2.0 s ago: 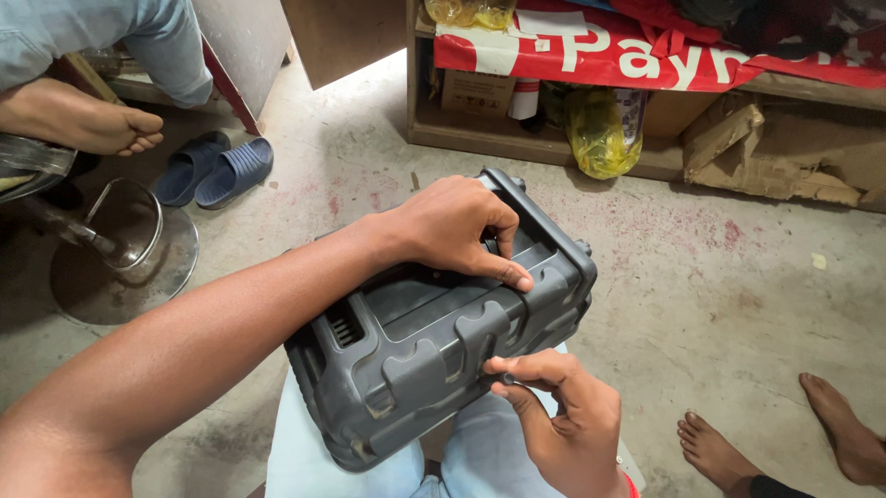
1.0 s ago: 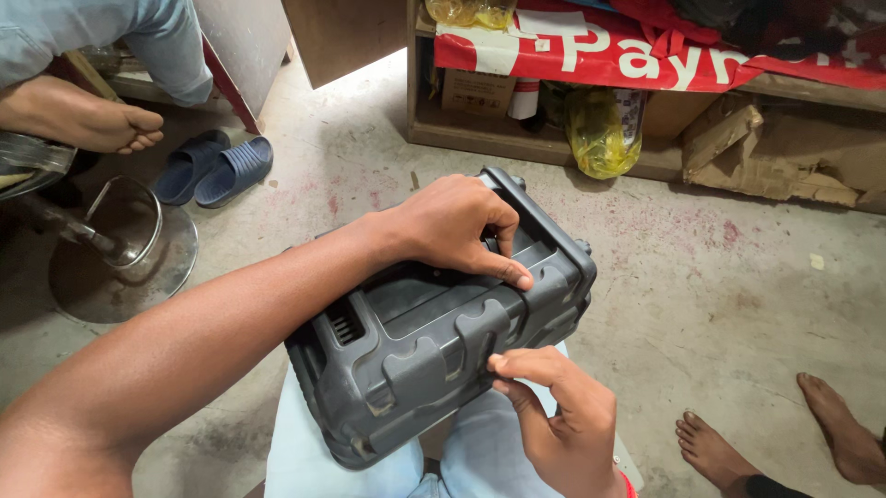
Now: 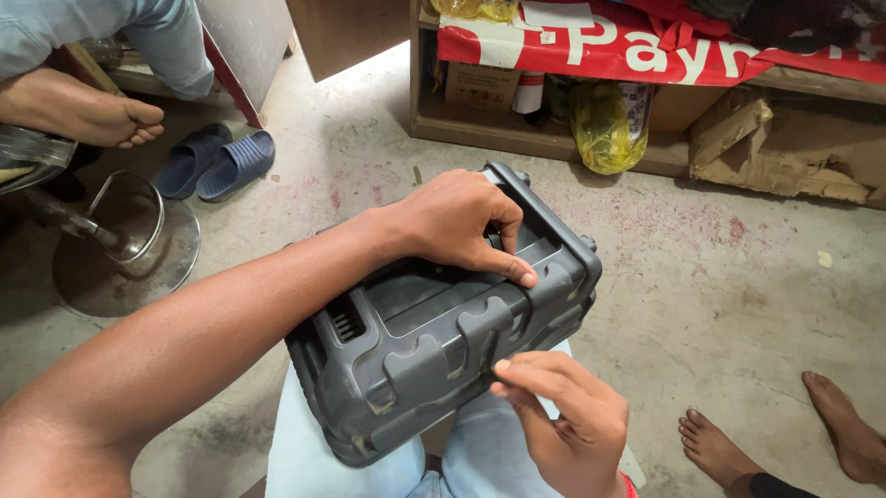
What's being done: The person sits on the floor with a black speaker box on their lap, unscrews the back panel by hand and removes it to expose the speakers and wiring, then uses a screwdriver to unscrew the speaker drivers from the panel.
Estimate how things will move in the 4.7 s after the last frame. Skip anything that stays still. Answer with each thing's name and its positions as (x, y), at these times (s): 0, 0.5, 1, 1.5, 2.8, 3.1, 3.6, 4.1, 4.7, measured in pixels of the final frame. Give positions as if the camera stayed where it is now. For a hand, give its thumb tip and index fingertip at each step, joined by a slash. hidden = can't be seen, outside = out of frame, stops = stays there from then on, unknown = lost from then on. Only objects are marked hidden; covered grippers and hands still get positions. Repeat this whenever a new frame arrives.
black molded speaker box shell: (443, 315) (442, 315) (443, 314) (455, 309) (468, 303) stops
black screwdriver: (524, 381) (526, 384) (529, 387) hidden hidden hidden hidden (431, 464) hidden
left hand: (524, 289)/(491, 252) (524, 289)/(491, 252) (525, 288)/(490, 251) (535, 288)/(499, 249) (552, 283)/(512, 245) (553, 283)/(512, 243) (552, 283)/(510, 244) (545, 286)/(508, 248) (543, 286)/(505, 246)
right hand: (504, 382)/(506, 365) (512, 377)/(517, 365) (525, 393)/(555, 374) (382, 465)/(410, 456) (386, 444)/(405, 437) (388, 442)/(402, 437) (378, 452)/(394, 443) (361, 461)/(393, 441) (370, 457)/(370, 454)

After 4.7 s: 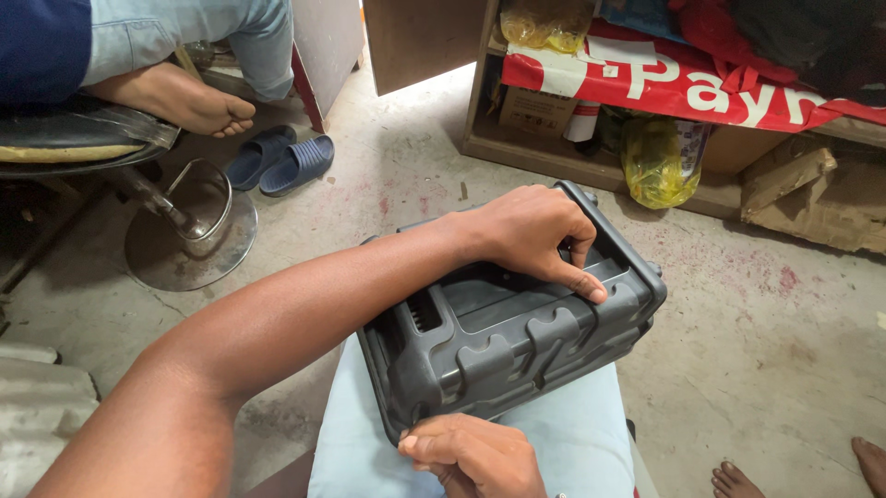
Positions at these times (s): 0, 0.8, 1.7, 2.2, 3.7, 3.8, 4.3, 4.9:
right hand: (412, 448)/(414, 445) (404, 475)/(427, 457) (420, 476)/(444, 443) (409, 462)/(436, 443) (427, 447)/(439, 434) (432, 450)/(439, 440) (439, 443)/(447, 436) (559, 418)/(547, 410)

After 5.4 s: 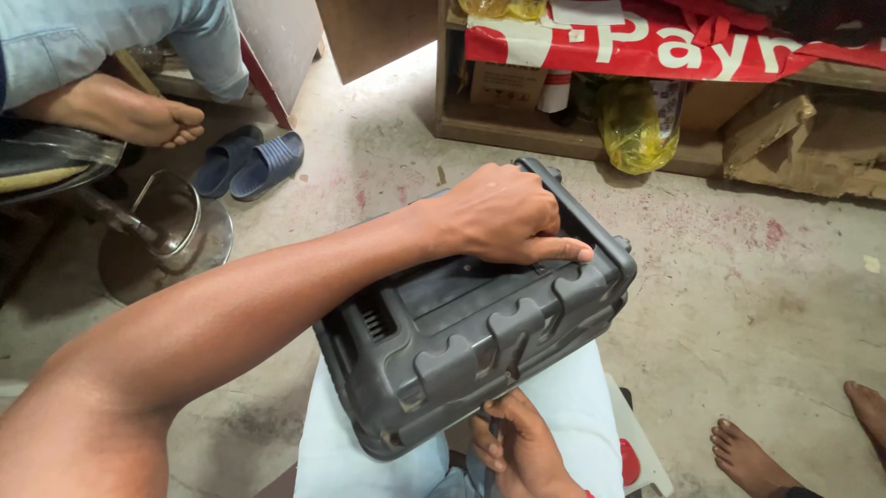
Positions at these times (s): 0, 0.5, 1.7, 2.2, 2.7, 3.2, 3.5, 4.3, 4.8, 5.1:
black molded speaker box shell: (473, 307) (477, 300) (471, 269) (417, 250) (268, 272) (143, 348) (183, 414) (214, 430) (217, 425) (220, 424)
black panel with two speaker drivers: hidden hidden (477, 390) (470, 343) (471, 342) (471, 335) (475, 339) (484, 344) stops
black screwdriver: hidden (495, 435) (489, 428) (489, 432) (493, 439) (494, 436) (501, 439) (520, 440) stops
left hand: (585, 259)/(512, 245) (586, 243)/(511, 238) (567, 232)/(501, 216) (516, 161)/(446, 151) (330, 139)/(264, 138) (174, 253)/(141, 270) (208, 344)/(178, 371) (247, 408)/(225, 438) (251, 411)/(232, 454) (252, 429)/(238, 421)
right hand: (493, 406)/(485, 394) (485, 412)/(485, 412) (475, 402)/(483, 413) (476, 405)/(485, 417) (482, 416)/(490, 427) (481, 412)/(487, 421) (489, 414)/(491, 418) (509, 417)/(515, 420) (512, 417)/(521, 417) (513, 417)/(526, 419)

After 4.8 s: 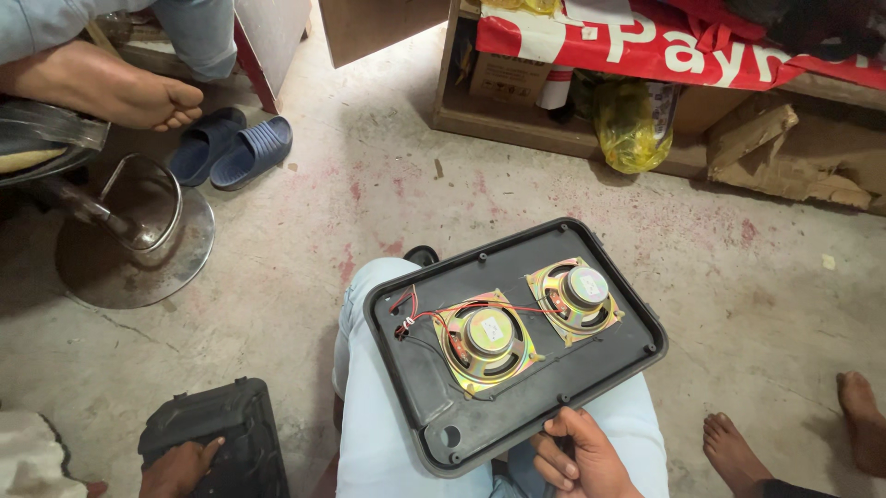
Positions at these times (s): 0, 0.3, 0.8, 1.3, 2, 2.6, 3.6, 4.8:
black molded speaker box shell: (215, 445) (218, 444) (224, 437) (228, 440) (260, 448) stops
black panel with two speaker drivers: (515, 343) (516, 344) (514, 345) (511, 344) (512, 343) (510, 341) (670, 258) (649, 263)
black screwdriver: (565, 445) (566, 447) (567, 447) (563, 450) (535, 484) (529, 481) (649, 409) (637, 405)
left hand: (243, 423)/(220, 472) (244, 443)/(226, 434) (254, 445)/(229, 414) (268, 422)/(237, 419) (282, 320)/(266, 304) (326, 307)/(314, 277) (326, 262)/(334, 214) (480, 309)/(474, 267)
right hand: (551, 421)/(562, 421) (552, 422)/(566, 423) (555, 421)/(570, 430) (551, 423)/(562, 430) (539, 415)/(541, 424) (532, 415)/(538, 420) (691, 343)/(704, 358) (667, 343)/(689, 362)

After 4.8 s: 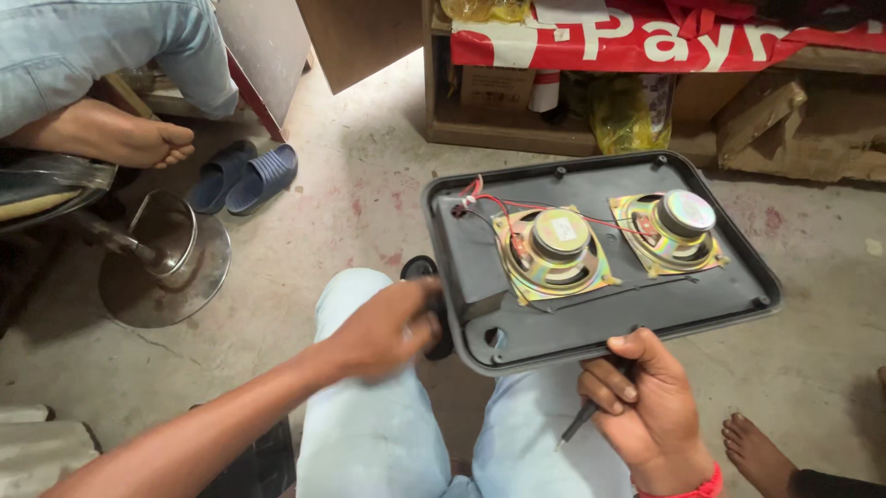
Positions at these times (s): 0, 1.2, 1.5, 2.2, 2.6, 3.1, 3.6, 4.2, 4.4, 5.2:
black panel with two speaker drivers: (598, 260) (530, 291) (526, 260) (533, 290) (541, 291) (549, 303) (580, 313) (580, 336) (578, 337) (646, 337)
black screwdriver: (590, 408) (524, 452) (513, 419) (517, 450) hidden hidden hidden hidden hidden hidden
left hand: (433, 315)/(436, 275) (362, 253)/(441, 246) (418, 244)/(504, 236) (475, 238)/(544, 241) (479, 240)/(546, 242) (477, 250)/(542, 252) (489, 259)/(553, 260) (511, 311)/(569, 311) (523, 319)/(583, 321) (559, 274)/(579, 297)
right hand: (619, 342)/(643, 361) (543, 382)/(566, 401) (533, 354)/(554, 370) (535, 392)/(527, 376) (545, 400)/(527, 371) (567, 406)/(536, 384) (582, 420)/(551, 399) (588, 429)/(577, 390) (573, 428)/(555, 403) (707, 399)/(695, 375)

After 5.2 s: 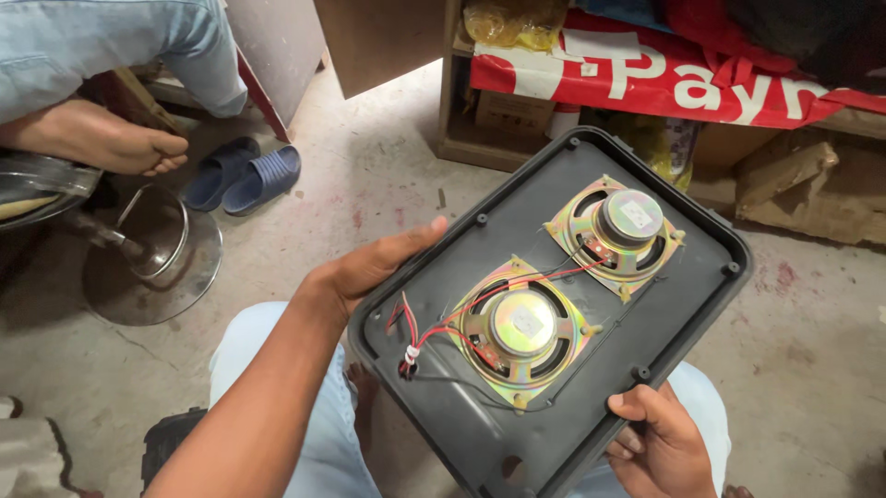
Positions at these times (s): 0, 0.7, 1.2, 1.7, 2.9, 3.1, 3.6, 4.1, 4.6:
black panel with two speaker drivers: (551, 315) (525, 306) (522, 343) (494, 375) (451, 357) (448, 358) (448, 362) (460, 363) (456, 359)
black screwdriver: hidden hidden hidden hidden outside (745, 476) outside (694, 486) (583, 382)
left hand: (442, 221)/(475, 257) (422, 234)/(436, 263) (428, 263)/(436, 281) (435, 279)/(427, 289) (420, 253)/(400, 277) (415, 254)/(390, 282) stops
right hand: (619, 399)/(611, 370) (585, 396)/(580, 370) (564, 441)/(544, 414) (508, 489)/(496, 458) (686, 451)/(658, 413) (780, 453)/(769, 419) outside (744, 489)/(698, 459) (586, 376)/(573, 358)

